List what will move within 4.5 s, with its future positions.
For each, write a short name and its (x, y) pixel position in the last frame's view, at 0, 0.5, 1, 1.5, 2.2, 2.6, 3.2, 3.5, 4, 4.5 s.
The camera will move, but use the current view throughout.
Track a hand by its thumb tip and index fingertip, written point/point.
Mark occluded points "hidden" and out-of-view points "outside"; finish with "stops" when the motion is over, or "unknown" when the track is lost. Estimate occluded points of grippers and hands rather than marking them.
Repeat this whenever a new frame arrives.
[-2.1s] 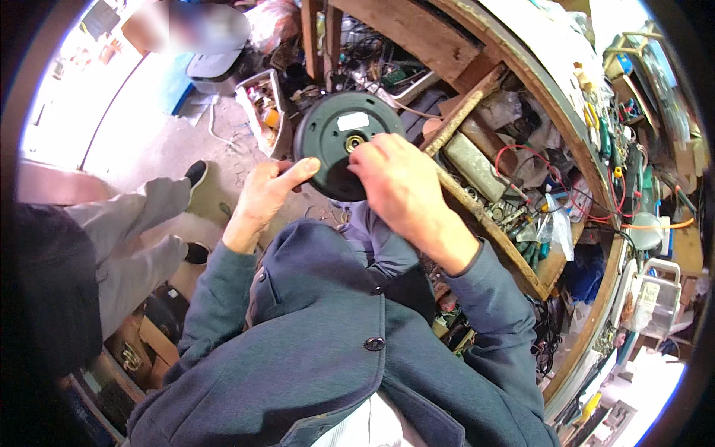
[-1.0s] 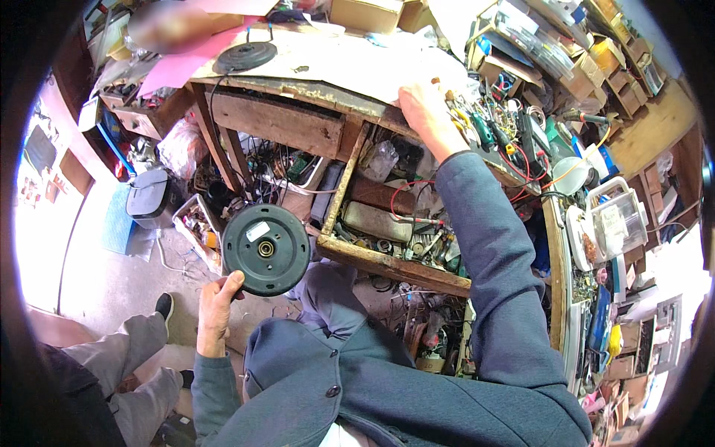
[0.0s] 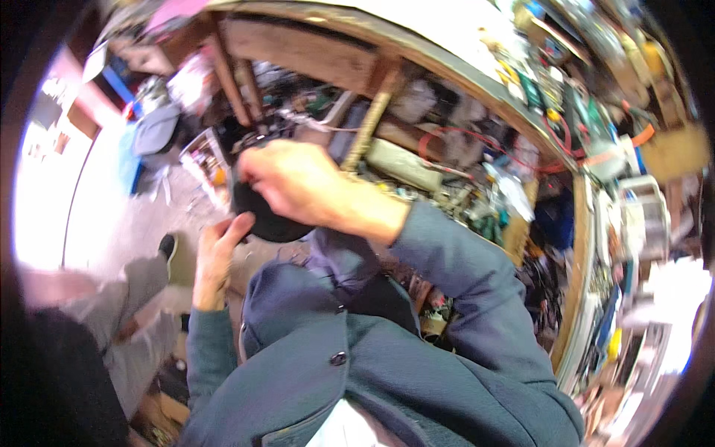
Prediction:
electric kettle with black round bottom: (268, 201) (266, 194) (266, 183) (266, 186) (287, 185) stops
stubby teal-handled screwdriver: (506, 218) (506, 218) (506, 218) (506, 218) (505, 211) (505, 206) (341, 165) (334, 167) (332, 166) (321, 164)
left hand: (247, 214)/(249, 233) (234, 213)/(240, 235) (227, 210)/(235, 230) (230, 206)/(238, 225) (252, 209)/(254, 229) (252, 210)/(260, 230) (255, 213)/(255, 233) stops
right hand: (262, 186)/(254, 176) (262, 192)/(262, 180) (243, 202)/(251, 191) (307, 173)/(310, 165) (508, 212)/(503, 203) (510, 210)/(505, 201) (333, 174)/(339, 154) (327, 173)/(332, 155) (325, 175)/(330, 156) (316, 173)/(317, 153)

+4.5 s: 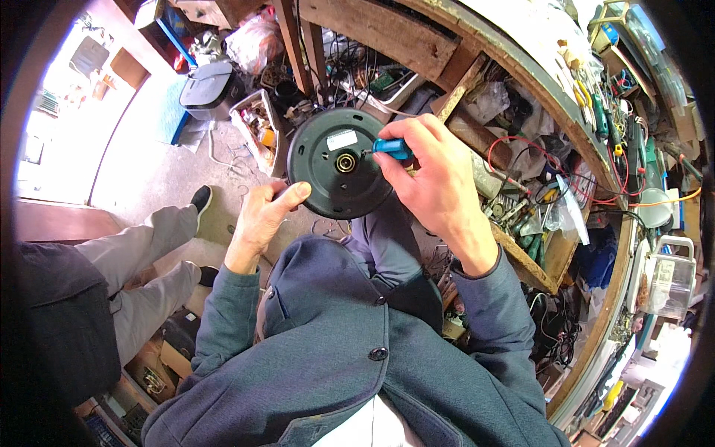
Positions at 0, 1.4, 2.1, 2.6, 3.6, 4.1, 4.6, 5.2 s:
stubby teal-handled screwdriver: (390, 149) (372, 140) (402, 133) (396, 161) (395, 169) (382, 169) (371, 168) (380, 157)
right hand: (383, 157)/(389, 136) (368, 154)/(360, 101) (414, 128)/(413, 102) (385, 153)/(385, 140) (381, 162)/(386, 156) (373, 161)/(377, 157) (370, 157)/(373, 153) (375, 150)/(384, 144)

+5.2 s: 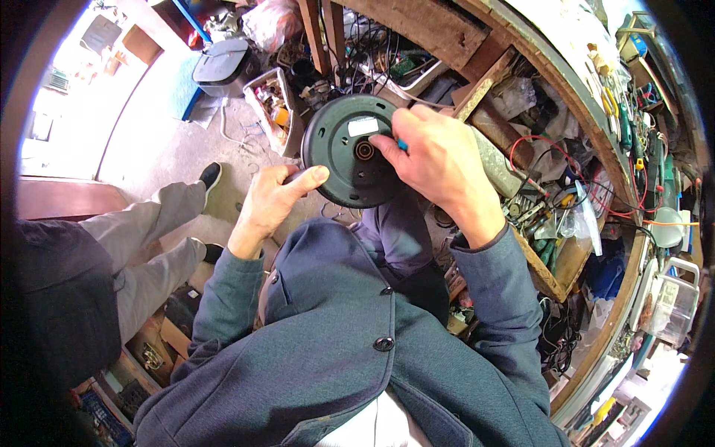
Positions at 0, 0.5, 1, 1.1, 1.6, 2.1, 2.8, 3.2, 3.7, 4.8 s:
stubby teal-handled screwdriver: (401, 145) (420, 134) (412, 129) (414, 130) (409, 132) (402, 135) (403, 131) (400, 127) (397, 124) (403, 129)
right hand: (395, 137)/(405, 131) (400, 139)/(414, 118) (392, 134)/(408, 116) (394, 135)/(409, 116) (382, 139)/(401, 100) (393, 145)/(403, 90) (386, 144)/(396, 84) (391, 140)/(398, 81) (384, 142)/(389, 82) (390, 140)/(396, 89)

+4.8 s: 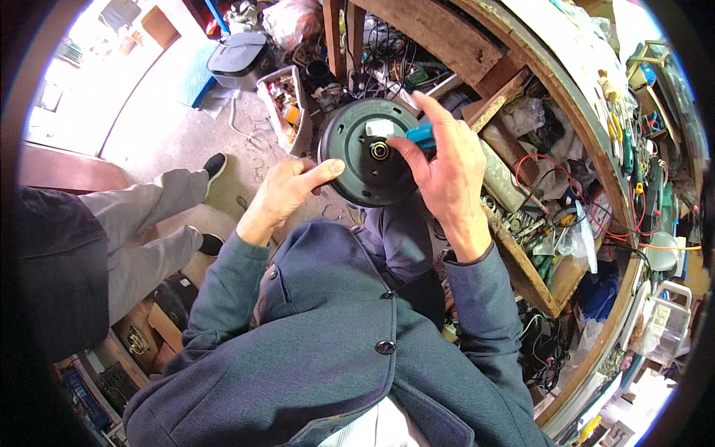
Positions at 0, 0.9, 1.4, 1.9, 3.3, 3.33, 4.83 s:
stubby teal-handled screwdriver: (419, 136) (413, 133) (416, 131) (416, 126) hidden hidden (380, 129)
right hand: (405, 145)/(417, 97) (392, 145)/(405, 93) (402, 137)/(411, 96) (402, 131)/(417, 98) (371, 148)/(374, 142) (371, 148)/(374, 141) (363, 135)/(371, 92)

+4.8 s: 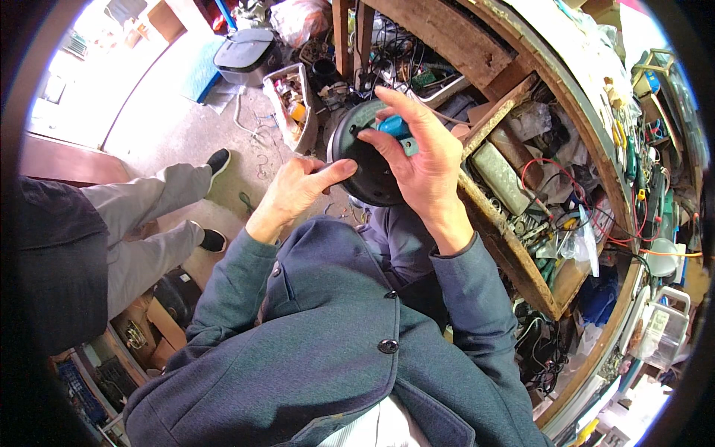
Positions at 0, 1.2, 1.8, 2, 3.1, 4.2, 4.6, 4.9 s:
stubby teal-handled screwdriver: (392, 127) (390, 124) (389, 120) (390, 118) (387, 123) (420, 195) (419, 188) (418, 181)
right hand: (374, 133)/(384, 91) (386, 129)/(386, 75) (376, 132)/(380, 77) (383, 123)/(383, 72) (368, 131)/(380, 74) (404, 182)/(407, 172) (389, 186)/(396, 183) (386, 179)/(395, 174)

